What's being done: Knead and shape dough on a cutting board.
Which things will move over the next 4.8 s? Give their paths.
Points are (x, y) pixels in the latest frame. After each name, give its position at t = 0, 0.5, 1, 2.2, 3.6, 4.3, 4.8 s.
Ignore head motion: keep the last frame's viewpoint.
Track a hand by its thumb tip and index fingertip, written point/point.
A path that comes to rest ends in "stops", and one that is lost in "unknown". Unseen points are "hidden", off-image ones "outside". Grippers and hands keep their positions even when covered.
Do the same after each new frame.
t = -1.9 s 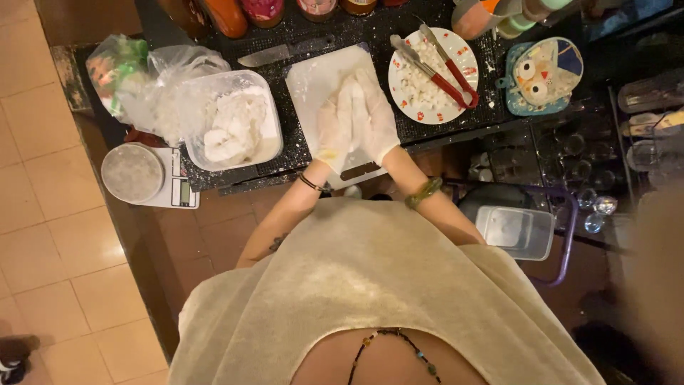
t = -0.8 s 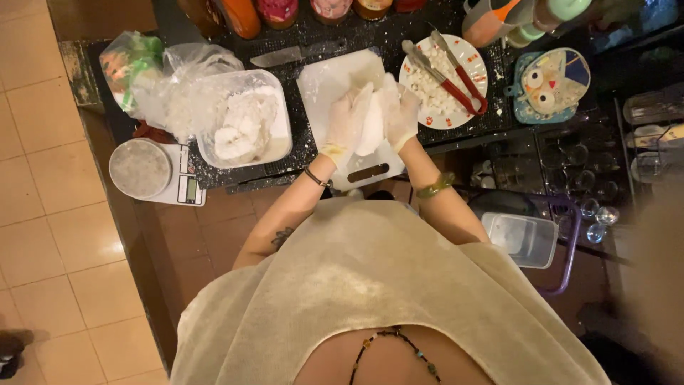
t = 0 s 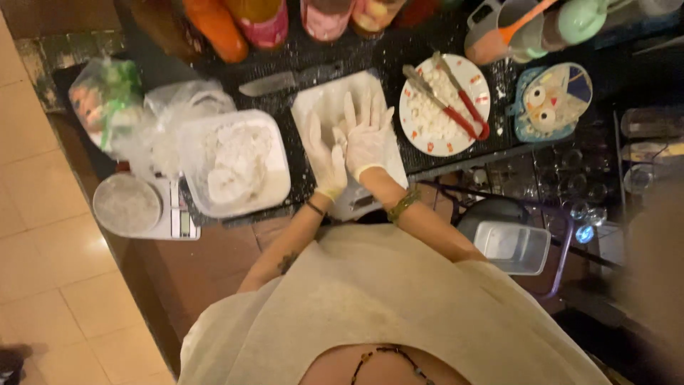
large white dough lump: (343, 136) (331, 99) (344, 130) (365, 188) (357, 198) (365, 190) (343, 168)
left hand: (337, 139)/(314, 113) (343, 146)/(318, 120) (331, 127)/(320, 105) (366, 153)/(361, 140) (364, 184)/(361, 162) (363, 154)/(359, 141) (336, 133)/(339, 125)
right hand: (336, 129)/(350, 93) (328, 66)/(338, 56) (350, 90)/(356, 84) (368, 163)/(371, 136) (367, 180)/(378, 169) (407, 137)/(412, 138) (496, 120)/(495, 136)

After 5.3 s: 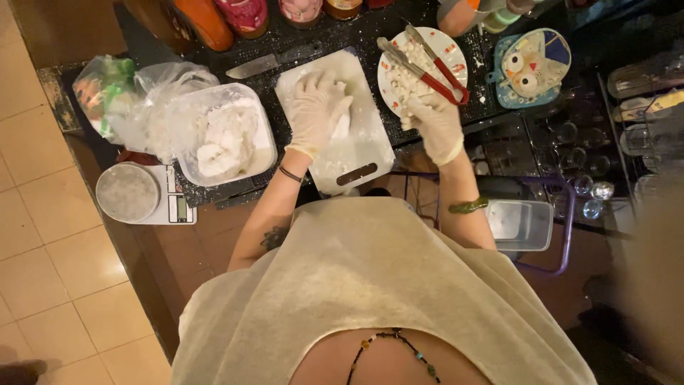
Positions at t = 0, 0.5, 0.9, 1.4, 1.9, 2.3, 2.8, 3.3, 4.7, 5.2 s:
large white dough lump: (338, 115) (317, 99) stops
small white dough piece: (407, 118) (367, 122) (358, 132) (363, 115) (357, 117) hidden hidden hidden hidden hidden
left hand: (349, 100)/(332, 75) (376, 136)/(370, 116) (354, 125)/(357, 118) (360, 134)/(370, 97) (370, 140)/(352, 76) (304, 92)/(325, 79) (312, 107)/(338, 81) (322, 121)/(379, 92) (300, 134)/(303, 86) (296, 127)/(309, 77)
right hand: (413, 100)/(411, 108) (367, 120)/(357, 112) (377, 120)/(346, 118) (350, 115)/(346, 102) (357, 98)/(357, 114) (317, 139)/(328, 96) (320, 138)/(310, 100) (328, 99)/(352, 71) (303, 164)/(290, 137) (318, 103)/(343, 71)

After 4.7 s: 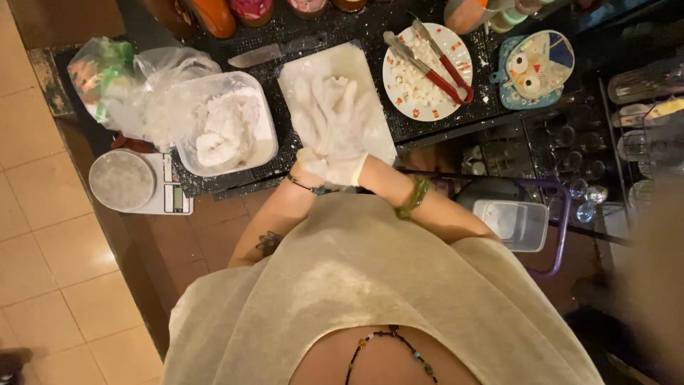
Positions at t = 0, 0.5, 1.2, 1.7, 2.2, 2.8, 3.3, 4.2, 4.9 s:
small white dough piece: hidden hidden hidden hidden (359, 106) (352, 121) hidden hidden hidden
left hand: (301, 132)/(305, 82) (297, 124)/(310, 72) (310, 107)/(348, 68) (309, 87)/(370, 80) (299, 85)/(370, 81) (280, 86)/(339, 68) (279, 89)/(332, 71) (294, 111)/(300, 94) (302, 116)/(297, 92)
right hand: (303, 162)/(290, 133) (320, 100)/(345, 67) (330, 111)/(345, 84) (315, 89)/(325, 30) (376, 36)/(333, 5) (403, 74)/(340, 20) (331, 96)/(326, 72) (331, 124)/(317, 89) (339, 90)/(331, 65)

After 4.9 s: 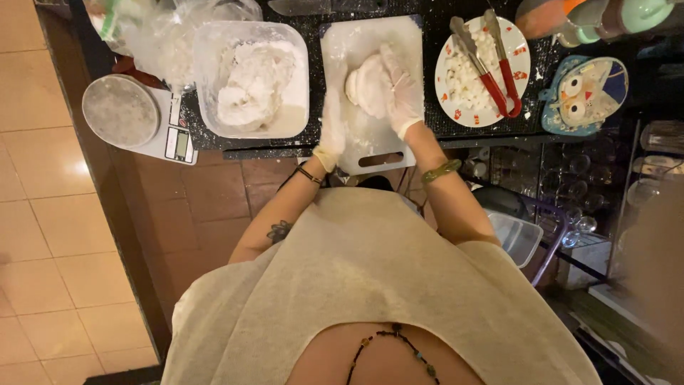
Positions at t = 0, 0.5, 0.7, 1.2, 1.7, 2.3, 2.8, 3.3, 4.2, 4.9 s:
large white dough lump: (371, 84) (365, 83) (366, 80) (360, 88) (385, 83) (379, 102) (378, 107) (386, 93) (377, 94) (368, 79)
left hand: (343, 96)/(341, 66) (272, 67)/(285, 29) (282, 67)/(288, 51) (270, 62)/(297, 31) (347, 101)/(359, 87) (377, 87)/(365, 77) (374, 84)/(382, 78) (353, 65)/(375, 65) (367, 83)/(358, 63) (370, 77)/(363, 62)
right hand: (386, 74)/(384, 43) (386, 74)/(386, 48) (376, 75)/(377, 47) (342, 113)/(354, 52) (385, 86)/(387, 61) (380, 94)/(378, 84) (399, 76)/(378, 73) (393, 75)/(392, 81) (375, 87)/(384, 91) (378, 35)/(372, 28)

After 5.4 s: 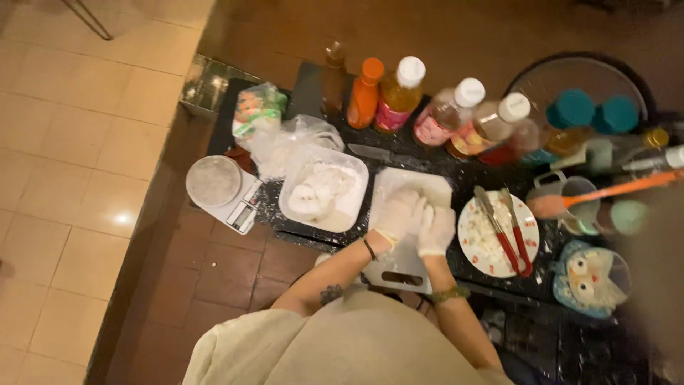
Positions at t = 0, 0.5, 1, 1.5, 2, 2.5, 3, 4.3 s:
large white dough lump: (418, 216) (410, 227) (411, 209) (413, 210) (407, 219) (397, 221) (399, 206) (471, 261)
left hand: (424, 202)/(416, 202) (413, 224)/(409, 217) (414, 210)/(412, 197) (403, 188)/(403, 177) (402, 198)/(407, 195) (398, 203)/(397, 186) (395, 197)/(395, 181) (480, 244)/(480, 246)
right hand: (426, 205)/(427, 211) (410, 229)/(412, 222) (414, 197)/(418, 215) (427, 195)/(426, 205) (413, 209)/(413, 207) (388, 230)/(398, 206) (400, 205)/(405, 209) (488, 261)/(485, 248)

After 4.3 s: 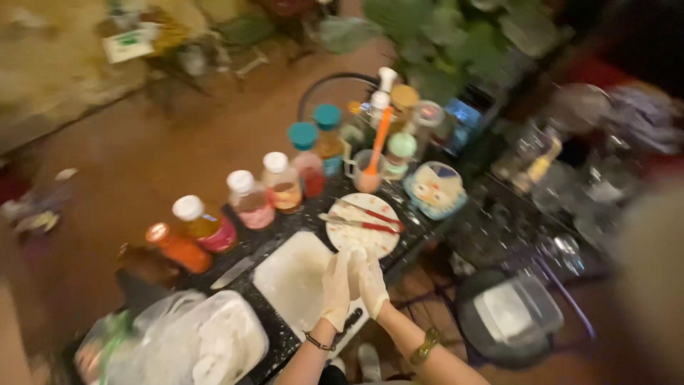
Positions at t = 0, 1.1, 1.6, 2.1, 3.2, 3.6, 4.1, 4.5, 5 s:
large white dough lump: (356, 267) (403, 263) (404, 266) (399, 249) (401, 278) (427, 279) (422, 282) (426, 285) (424, 274)
left hand: (341, 255)/(350, 253) (408, 265)/(412, 241) (408, 235)/(414, 249) (385, 216)/(403, 236) (398, 226)/(412, 261) (388, 220)/(408, 238) (424, 252)/(424, 270) (423, 253)/(429, 268) (417, 242)/(416, 265)
right hand: (360, 256)/(356, 249) (415, 255)/(412, 252) (436, 251)/(416, 244) (432, 246)/(411, 242) (430, 255)/(420, 258) (464, 262)/(447, 266) (433, 259)/(429, 274) (448, 255)/(423, 257) (459, 248)/(421, 252)

